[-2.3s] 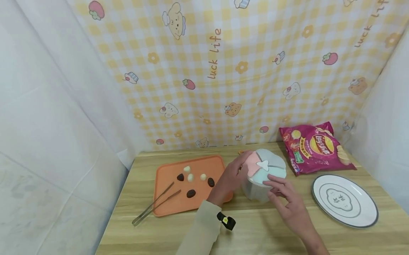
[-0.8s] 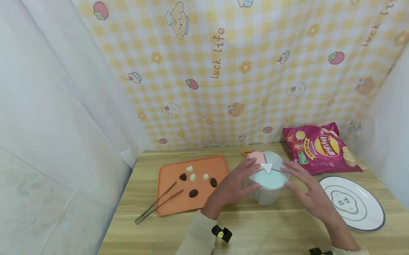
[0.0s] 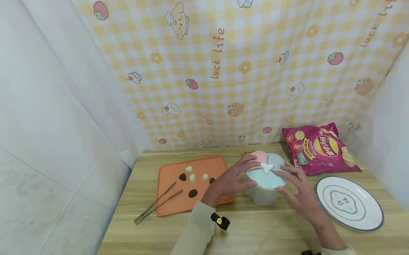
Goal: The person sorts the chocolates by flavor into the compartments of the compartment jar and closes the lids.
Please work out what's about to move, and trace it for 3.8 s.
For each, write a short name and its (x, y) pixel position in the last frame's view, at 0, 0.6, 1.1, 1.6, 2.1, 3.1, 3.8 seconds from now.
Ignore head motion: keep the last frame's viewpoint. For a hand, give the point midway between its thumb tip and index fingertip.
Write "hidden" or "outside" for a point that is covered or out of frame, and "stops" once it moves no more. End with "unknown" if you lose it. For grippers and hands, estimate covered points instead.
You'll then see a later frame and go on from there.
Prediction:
left hand: (257, 176) (256, 176) (255, 172) (253, 170) (244, 172) (157, 195) (157, 203)
right hand: (276, 181) (275, 181) (277, 177) (278, 171) stops

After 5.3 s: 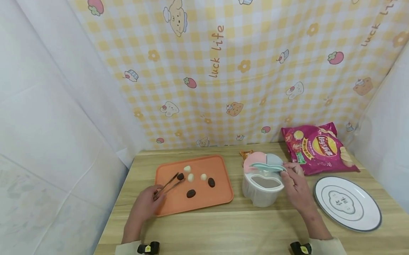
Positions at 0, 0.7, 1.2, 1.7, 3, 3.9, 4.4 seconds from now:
metal tongs: (166, 188) (166, 188) (167, 182) (191, 185) (241, 189) (213, 193) (184, 199)
dark chocolate piece: (181, 176) (181, 176) (181, 170) (210, 171) (261, 180) hidden hidden
left hand: (161, 193) (162, 193) (161, 189) (184, 191) (233, 195) (209, 197) (178, 204)

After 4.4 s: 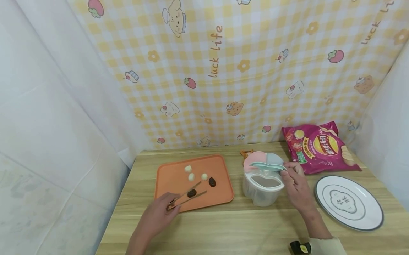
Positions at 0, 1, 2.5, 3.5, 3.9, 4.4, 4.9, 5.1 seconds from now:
metal tongs: (184, 198) (175, 202) (204, 197) (242, 184) (240, 186) (225, 188) (202, 192) (198, 193)
dark chocolate piece: (192, 193) (191, 192) (224, 187) (262, 180) hidden hidden hidden hidden
left hand: (178, 204) (169, 209) (196, 204) (231, 190) (231, 191) (221, 192) (196, 197) (192, 197)

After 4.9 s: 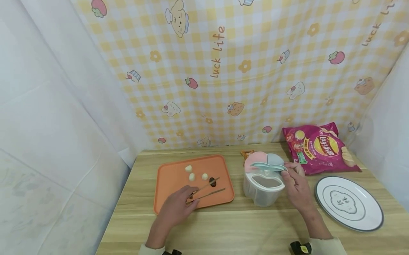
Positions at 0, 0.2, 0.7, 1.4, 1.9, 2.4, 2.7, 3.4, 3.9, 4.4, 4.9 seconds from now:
metal tongs: (203, 192) (199, 193) (198, 189) (198, 188) (199, 188) (202, 187) (210, 188) (243, 189) (244, 188) (242, 189) (215, 195)
dark chocolate piece: (213, 182) (213, 182) (212, 182) (212, 182) (213, 181) (219, 177) (230, 178) (265, 181) (265, 180) hidden hidden
left hand: (197, 197) (193, 197) (191, 194) (191, 194) (192, 194) (195, 192) (203, 193) (235, 195) (236, 195) (234, 195) (210, 200)

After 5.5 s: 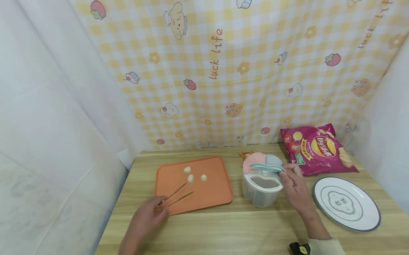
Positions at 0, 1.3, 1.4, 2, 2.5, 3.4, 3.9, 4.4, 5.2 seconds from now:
metal tongs: (172, 199) (159, 203) (159, 203) (157, 206) stops
left hand: (166, 205) (157, 207) (157, 207) (198, 190) (251, 175) (251, 183) (250, 183) (252, 183) (257, 179)

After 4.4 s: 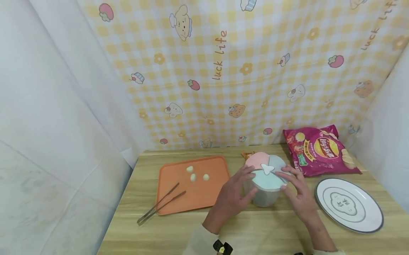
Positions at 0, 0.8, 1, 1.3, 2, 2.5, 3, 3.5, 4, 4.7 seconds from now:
left hand: (255, 183) (259, 179) (259, 175) (254, 168) (256, 177) (254, 177) (254, 176) (252, 169) (251, 165) (246, 165)
right hand: (278, 180) (283, 173) (281, 171) (280, 173) (274, 174) (272, 175) (273, 174) (274, 169) (274, 168) (275, 166)

